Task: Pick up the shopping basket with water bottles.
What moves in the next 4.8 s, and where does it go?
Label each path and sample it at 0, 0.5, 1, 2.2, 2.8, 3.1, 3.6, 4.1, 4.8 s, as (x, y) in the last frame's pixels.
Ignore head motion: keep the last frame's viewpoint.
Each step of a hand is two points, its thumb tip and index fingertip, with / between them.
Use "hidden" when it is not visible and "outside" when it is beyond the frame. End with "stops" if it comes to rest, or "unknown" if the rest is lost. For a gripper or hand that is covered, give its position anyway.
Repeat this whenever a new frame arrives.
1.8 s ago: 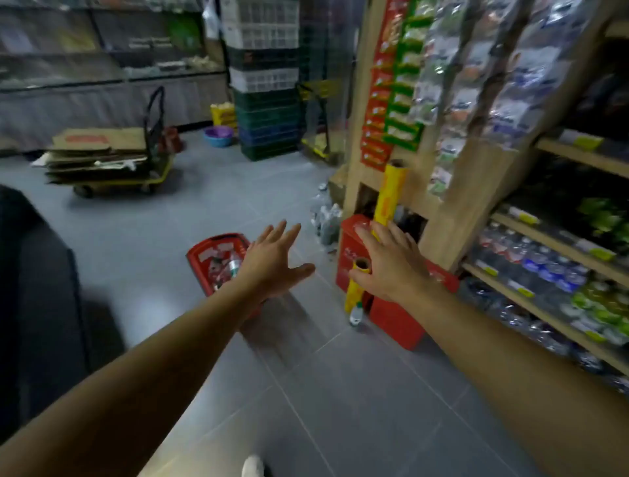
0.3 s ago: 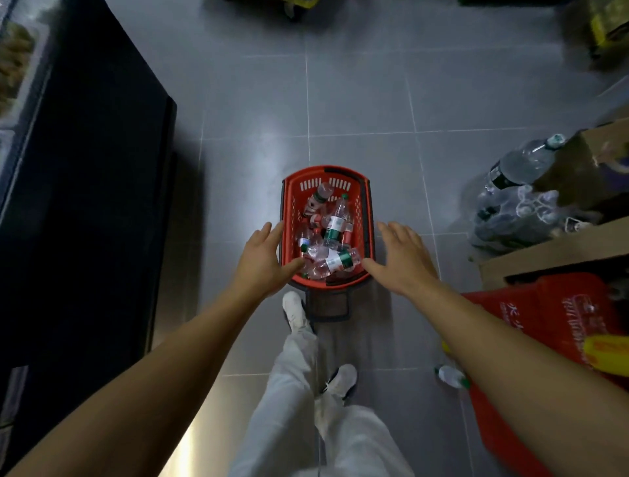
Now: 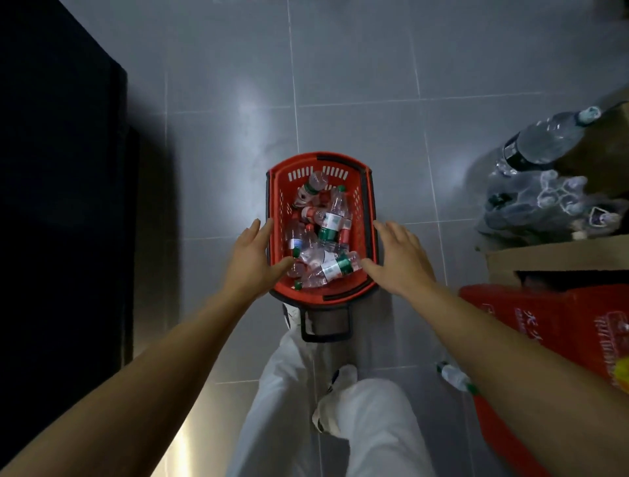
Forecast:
red shopping basket: (321, 231) (321, 231) (324, 221) (386, 307) (359, 435) outside outside outside outside
left hand: (296, 257)/(270, 215) (304, 230)/(284, 203) (284, 230)/(271, 200) (370, 266)/(379, 236) (381, 393)/(413, 373) (392, 465)/outside outside outside outside
right hand: (361, 256)/(379, 217) (353, 220)/(369, 197) (358, 223)/(366, 197) (419, 354)/(464, 338) outside outside outside outside outside

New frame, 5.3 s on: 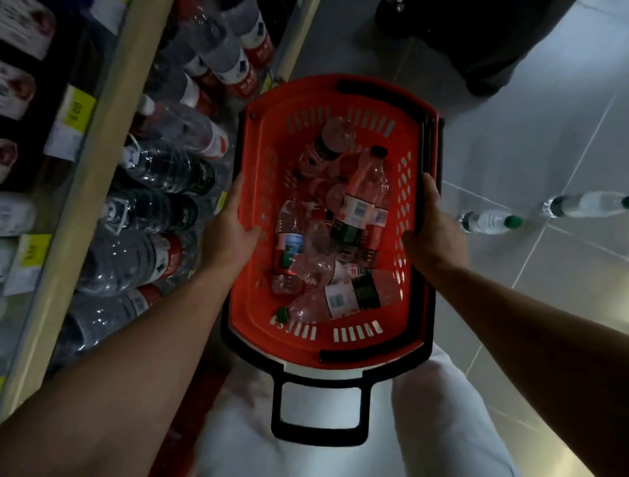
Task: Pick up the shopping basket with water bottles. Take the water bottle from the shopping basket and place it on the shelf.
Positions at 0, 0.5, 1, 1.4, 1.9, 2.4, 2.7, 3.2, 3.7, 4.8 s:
red shopping basket: (332, 224) (321, 190) (292, 184) (277, 180) stops
green-capped water bottle: (341, 298) (341, 298) (341, 298) (341, 298) (280, 258) (278, 245) (271, 231) (258, 238) (220, 252) hidden
green-capped water bottle: (358, 204) (358, 204) (358, 204) (358, 204) (358, 204) (358, 204) (328, 193) (308, 198) (285, 201) hidden
left hand: (257, 224)/(236, 170) (251, 185)/(238, 137) (241, 201)/(221, 161) (253, 239)/(240, 204) (246, 236)/(215, 237) (250, 217)/(201, 204) (253, 203)/(208, 169) (240, 212)/(195, 178) (176, 250)/(81, 210) unknown
right hand: (395, 219)/(431, 170) (367, 199)/(397, 162) (320, 192)/(358, 164) (297, 205)/(342, 172) (302, 227)/(296, 197) (286, 200)/(292, 166) (292, 160)/(330, 139) (276, 175)/(291, 129) (225, 219)/(191, 139) unknown

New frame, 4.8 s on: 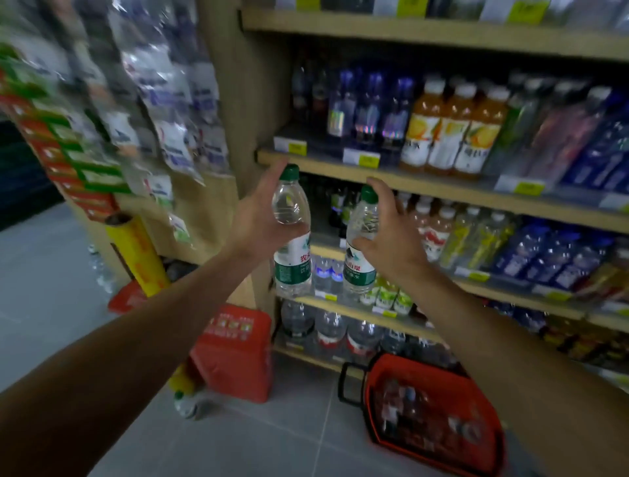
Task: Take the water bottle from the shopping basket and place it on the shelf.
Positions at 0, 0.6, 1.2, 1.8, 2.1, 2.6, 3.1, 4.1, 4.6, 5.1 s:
green-capped water bottle: (292, 233) (187, 51) outside outside outside outside outside outside outside outside
green-capped water bottle: (362, 243) (290, 35) outside outside outside outside outside outside outside outside
left hand: (308, 227)/(284, 160) (205, 36)/outside outside outside outside outside outside outside outside outside
right hand: (355, 238)/(369, 179) (273, 23)/outside outside outside outside outside outside outside outside outside

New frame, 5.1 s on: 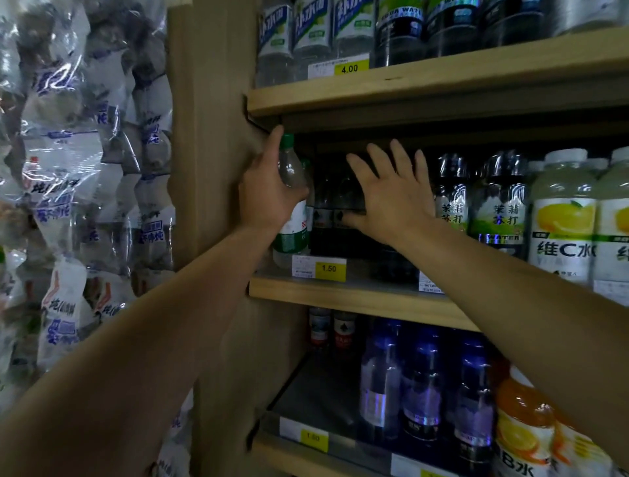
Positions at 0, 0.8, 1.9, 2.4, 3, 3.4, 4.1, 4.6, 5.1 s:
green-capped water bottle: (291, 202) (286, 210) (289, 214) stops
left hand: (310, 190)/(275, 127) (302, 234)/(308, 173) (302, 232)/(307, 184) (320, 455)/(304, 375) unknown
right hand: (341, 213)/(352, 148) (333, 218)/(342, 157) (334, 234)/(339, 172) outside/(372, 380) unknown

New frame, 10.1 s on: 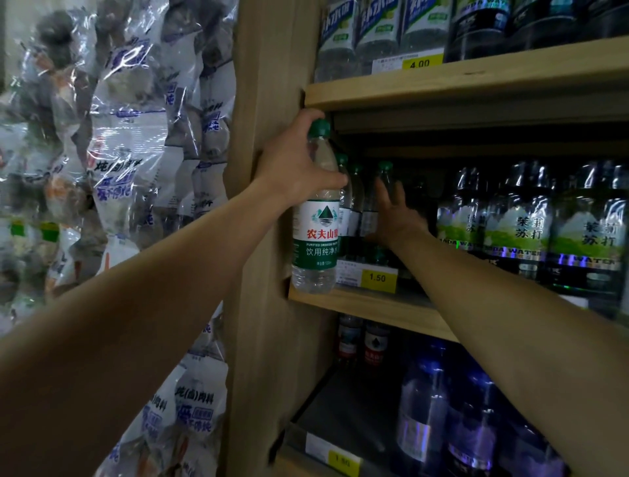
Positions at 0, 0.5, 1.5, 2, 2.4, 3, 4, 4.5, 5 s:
green-capped water bottle: (316, 208) (340, 164) (372, 212) (368, 211) (371, 213) (371, 213) hidden hidden hidden
green-capped water bottle: (378, 211) (380, 215) (394, 217) (394, 217) (394, 217) (394, 217) hidden hidden hidden
left hand: (350, 182)/(326, 119) (360, 136)/(316, 70) (393, 197)/(388, 155) (368, 244)/(379, 174) (369, 246)/(380, 179) (384, 235)/(365, 181) unknown
right hand: (369, 238)/(380, 179) (381, 229)/(385, 163) (417, 232)/(428, 168) (416, 234)/(425, 170) (413, 239)/(419, 176) (409, 250)/(422, 189) unknown

